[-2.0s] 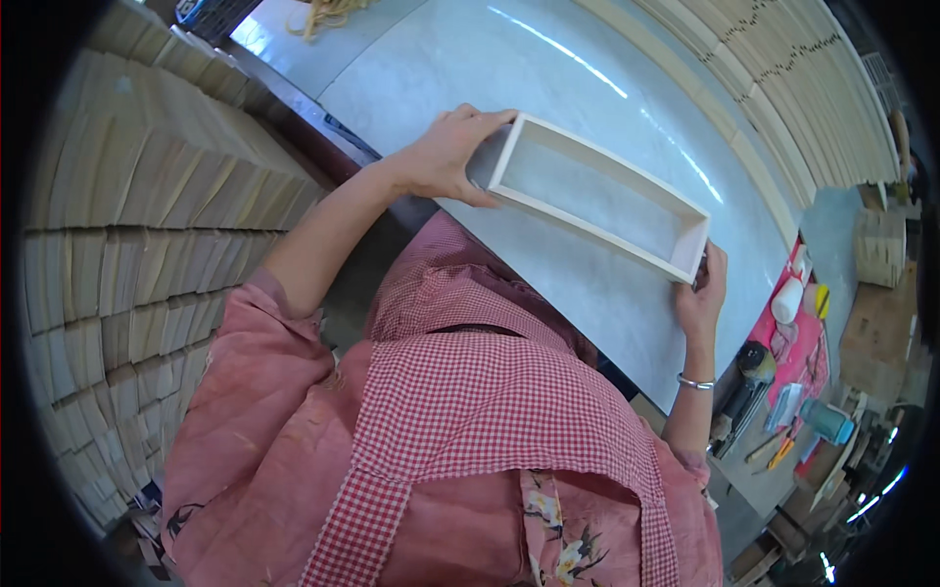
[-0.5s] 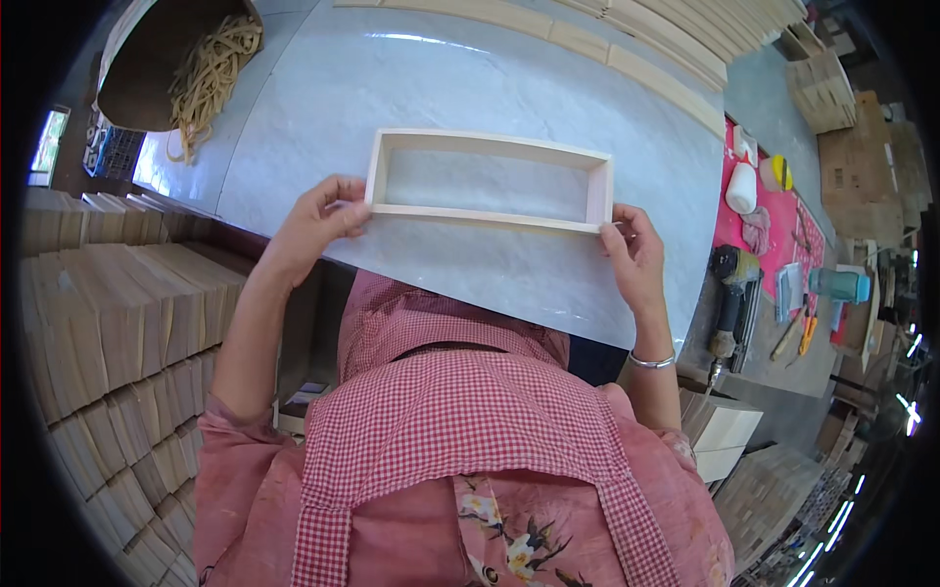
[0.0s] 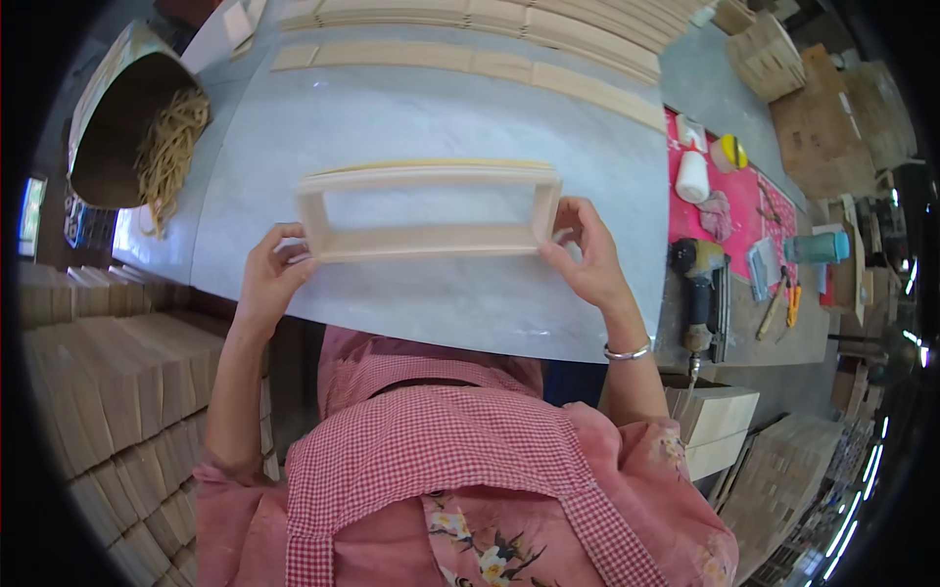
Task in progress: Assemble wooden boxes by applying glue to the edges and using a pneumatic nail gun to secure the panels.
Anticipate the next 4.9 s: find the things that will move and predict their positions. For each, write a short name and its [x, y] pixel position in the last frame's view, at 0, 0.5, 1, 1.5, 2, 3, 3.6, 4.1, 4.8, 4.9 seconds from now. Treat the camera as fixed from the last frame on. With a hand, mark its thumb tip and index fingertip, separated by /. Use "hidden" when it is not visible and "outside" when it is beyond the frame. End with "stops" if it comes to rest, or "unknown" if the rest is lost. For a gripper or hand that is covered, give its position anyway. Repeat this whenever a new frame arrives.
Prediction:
white glue bottle with red nozzle: [692, 175] [696, 165] [719, 164] [395, 269] [371, 256] [472, 204] [602, 219] [627, 265] [379, 275] [375, 276]
left hand: [322, 269]/[320, 246] [290, 278]/[290, 256] [406, 305]/[413, 283] [442, 308]/[444, 287] [442, 308]/[442, 294] [437, 307]/[437, 296] [436, 310]/[432, 298] [434, 309]/[431, 295] [443, 314]/[436, 293] [442, 314]/[433, 294]
right hand: [547, 250]/[546, 222] [681, 170]/[707, 175] [728, 172]/[732, 170] [430, 266]/[456, 206] [401, 250]/[426, 201] [490, 193]/[528, 172] [612, 213]/[639, 204] [635, 259]/[662, 246] [401, 267]/[428, 226] [399, 266]/[427, 226]

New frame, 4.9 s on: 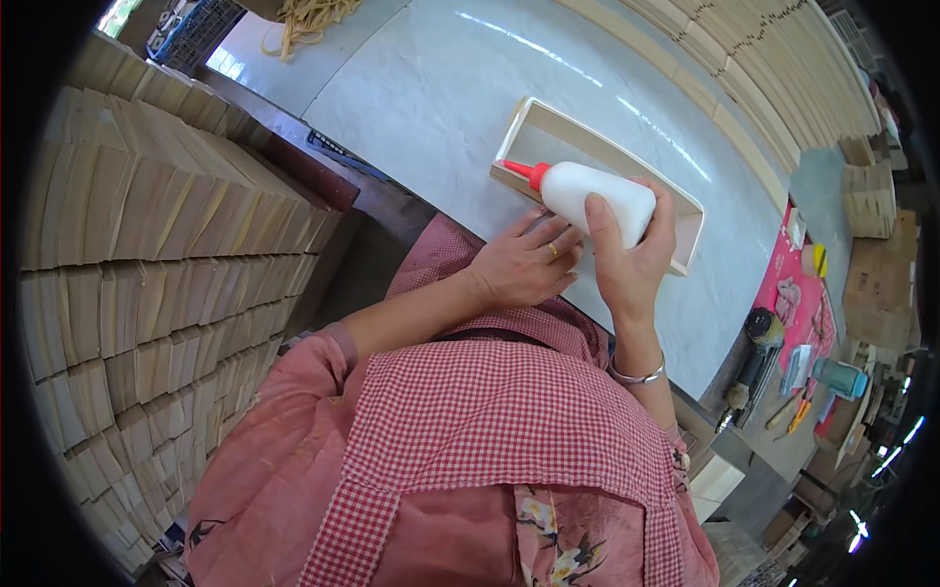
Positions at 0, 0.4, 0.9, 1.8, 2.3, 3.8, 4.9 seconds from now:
white glue bottle with red nozzle: [592, 201] [660, 249] [722, 314] [797, 271] [789, 275] stops
thin wooden panel: hidden hidden hidden hidden [708, 482] [607, 171] [606, 184]
left hand: [566, 272]/[571, 249] [570, 269]/[577, 243] [564, 271]/[570, 243] [539, 257]/[552, 235] [525, 239]/[540, 220] [487, 168]/[488, 143] [482, 172]/[480, 155]
right hand: [593, 206]/[630, 186] [661, 251]/[691, 240] [726, 313]/[745, 312] [781, 264]/[793, 270] [735, 474]/[723, 493] [670, 260]/[693, 189] [699, 243]/[720, 218]

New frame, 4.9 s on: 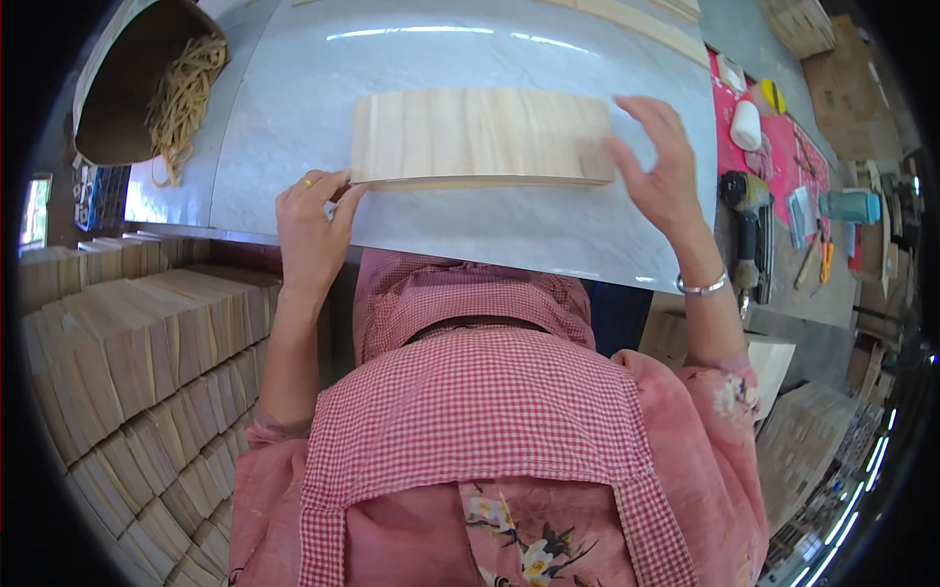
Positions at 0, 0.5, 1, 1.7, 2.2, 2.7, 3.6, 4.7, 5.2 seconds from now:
thin wooden panel: [482, 135] [500, 134] [491, 136] [478, 142] [477, 144] [511, 122] [469, 122] stops
yellow and black pneumatic nail gun: [750, 225] [750, 225] [750, 225] [750, 225] [750, 225] [750, 225] [747, 213] [704, 225] [699, 185]
left hand: [360, 192]/[352, 178] [344, 193]/[339, 179] [333, 196]/[327, 184] [325, 204]/[321, 197] [328, 207]/[323, 193] [544, 185]/[538, 145] [575, 166]/[565, 134] [582, 167]/[576, 137] [583, 166]/[580, 136]
right hand: [611, 143]/[619, 106] [613, 191]/[610, 184] [603, 178]/[598, 183] [594, 170]/[598, 175] [581, 126]/[585, 136] [583, 138]/[591, 134] [738, 235]/[757, 225] [678, 236]/[688, 244] [676, 199]/[688, 204]

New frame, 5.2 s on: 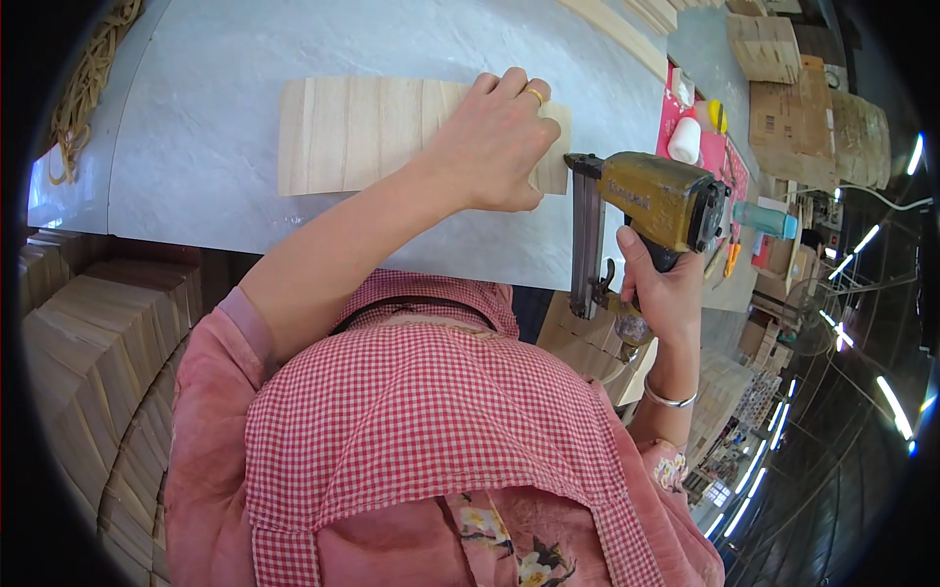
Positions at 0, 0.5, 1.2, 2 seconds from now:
yellow and black pneumatic nail gun: [646, 217] [654, 207] [657, 149] [636, 215]
left hand: [528, 173]/[530, 141] [530, 171]/[539, 134] [525, 192]/[538, 128] [420, 155]/[423, 76]
right hand: [625, 231]/[632, 233] [631, 222]/[635, 233] [639, 166]/[648, 177] [617, 232]/[627, 238]

